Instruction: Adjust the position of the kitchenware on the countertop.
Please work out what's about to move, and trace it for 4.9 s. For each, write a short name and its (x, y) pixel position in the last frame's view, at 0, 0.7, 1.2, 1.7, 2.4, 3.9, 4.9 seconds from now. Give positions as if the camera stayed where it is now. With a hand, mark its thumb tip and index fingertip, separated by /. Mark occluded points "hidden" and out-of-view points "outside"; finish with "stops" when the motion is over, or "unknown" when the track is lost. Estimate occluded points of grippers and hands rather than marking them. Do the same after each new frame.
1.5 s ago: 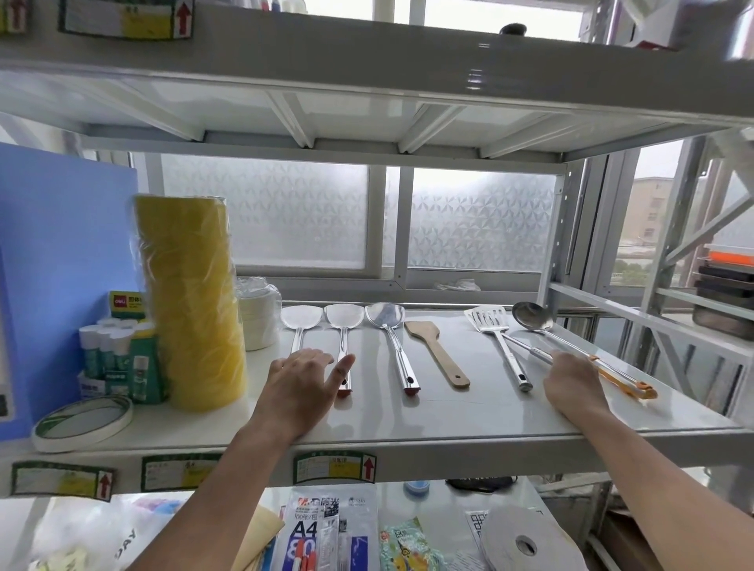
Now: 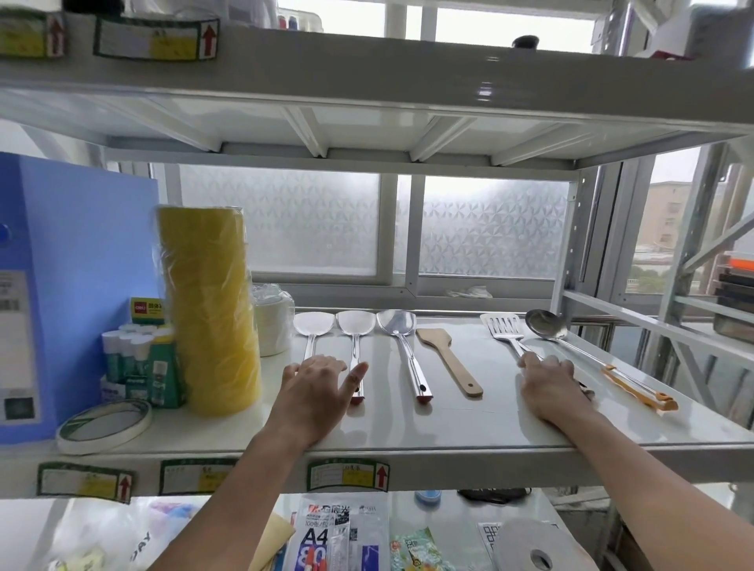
slotted steel turner: (520, 350) (492, 350) (487, 347) stops
slotted steel turner: (536, 350) (536, 350) (536, 350) (536, 350) (520, 344) stops
right hand: (530, 373)/(523, 368) (507, 373)/(500, 369) (497, 371)/(491, 362) (496, 374)/(490, 366) (533, 353)/(526, 353) (543, 375)/(534, 356) (545, 374)/(535, 357)

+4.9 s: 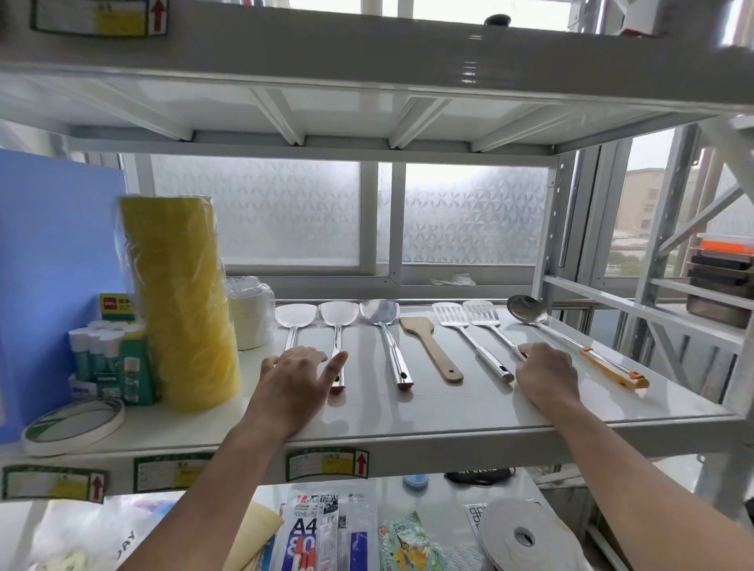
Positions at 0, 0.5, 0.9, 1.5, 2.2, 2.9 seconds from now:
left hand: (340, 354)/(327, 377) (341, 355)/(328, 366) (341, 354)/(327, 362) (341, 354)/(321, 350) (340, 354)/(324, 356) (340, 353)/(324, 357)
right hand: (530, 365)/(521, 348) (530, 367)/(521, 350) (520, 352)/(517, 363) (590, 360)/(573, 346) (598, 371)/(586, 367) (600, 368)/(586, 364)

